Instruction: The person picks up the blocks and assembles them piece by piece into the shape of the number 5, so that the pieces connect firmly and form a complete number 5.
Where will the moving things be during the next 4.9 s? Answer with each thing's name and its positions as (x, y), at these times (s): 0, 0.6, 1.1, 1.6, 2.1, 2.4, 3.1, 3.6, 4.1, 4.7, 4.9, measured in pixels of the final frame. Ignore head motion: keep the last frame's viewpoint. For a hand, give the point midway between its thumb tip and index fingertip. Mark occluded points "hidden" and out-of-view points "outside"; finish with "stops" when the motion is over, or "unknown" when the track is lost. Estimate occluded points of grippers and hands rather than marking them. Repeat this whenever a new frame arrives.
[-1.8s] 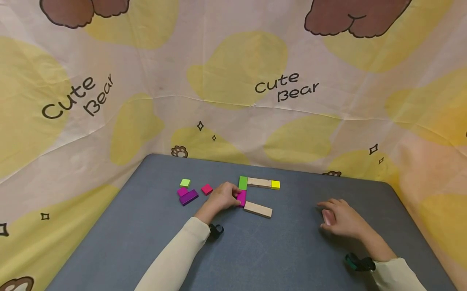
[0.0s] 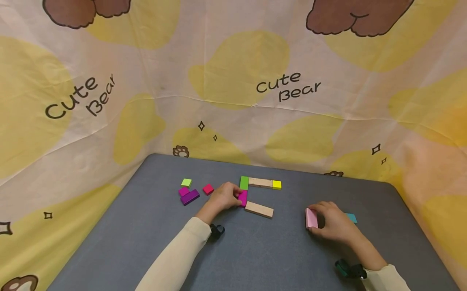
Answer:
light pink rectangular block: (312, 218) (293, 219) (282, 220) (277, 221) stops
right hand: (307, 219) (289, 221) (277, 223) (273, 223) (271, 224) (272, 224) (274, 217) (291, 208) (312, 206) (329, 209) (331, 211)

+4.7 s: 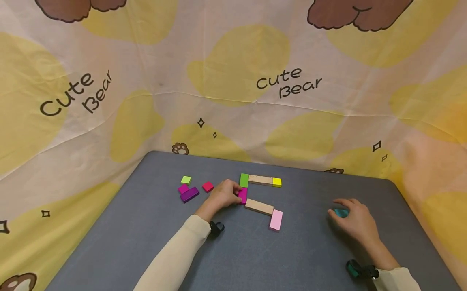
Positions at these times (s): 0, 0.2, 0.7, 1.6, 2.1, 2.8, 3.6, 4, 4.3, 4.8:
blue rectangular block: (343, 213) (343, 213) (342, 213) (338, 213) (322, 215) (300, 221) (272, 239) (265, 244) (263, 248) (265, 243)
right hand: (329, 207) (332, 209) (333, 212) (331, 214) (315, 216) (291, 222) (265, 241) (258, 246) (257, 251) (263, 250)

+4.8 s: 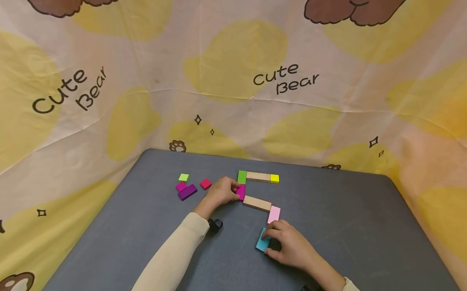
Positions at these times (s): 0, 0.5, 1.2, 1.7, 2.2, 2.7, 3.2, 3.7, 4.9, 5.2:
purple rectangular block: (188, 192) (188, 192) (188, 192) (188, 192) (188, 192) (191, 190) (191, 193) (199, 202) (236, 231) (244, 236)
left hand: (237, 192) (237, 192) (237, 191) (216, 193) (191, 192) (189, 191) (190, 194) (198, 203) (237, 232) (244, 238)
right hand: (260, 247) (263, 244) (262, 242) (263, 241) (263, 240) (263, 239) (263, 239) (263, 237) stops

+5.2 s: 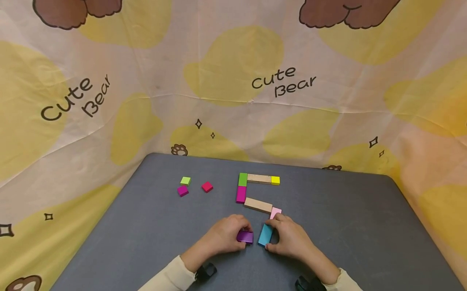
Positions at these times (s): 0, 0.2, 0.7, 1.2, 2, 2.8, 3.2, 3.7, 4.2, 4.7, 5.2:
left hand: (245, 239) (248, 241) (250, 243) (250, 244) (240, 222) (211, 195) (206, 190) (205, 188) (204, 188) (204, 189) (207, 196)

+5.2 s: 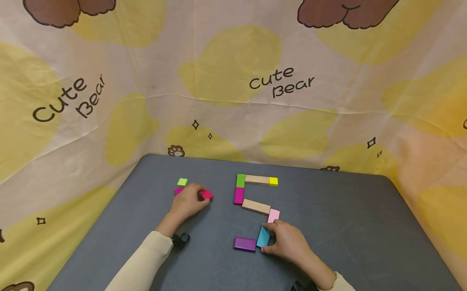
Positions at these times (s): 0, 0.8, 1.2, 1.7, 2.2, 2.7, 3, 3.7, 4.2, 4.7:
small red square block: (207, 195) (221, 219) (226, 230) (230, 234) stops
left hand: (205, 198) (217, 222) (223, 230) (227, 235) (228, 235) (224, 229) (217, 223) (198, 206) (184, 192) (176, 191)

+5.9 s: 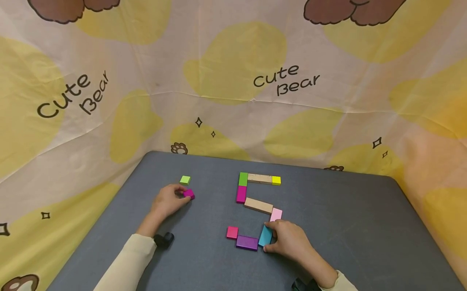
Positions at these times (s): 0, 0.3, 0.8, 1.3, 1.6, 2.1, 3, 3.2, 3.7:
small magenta square block: (189, 194) (198, 198) (215, 207) (225, 215) (227, 217) stops
left hand: (185, 195) (195, 200) (212, 209) (221, 216) (223, 219) (224, 221) (224, 223) (224, 223) (220, 213)

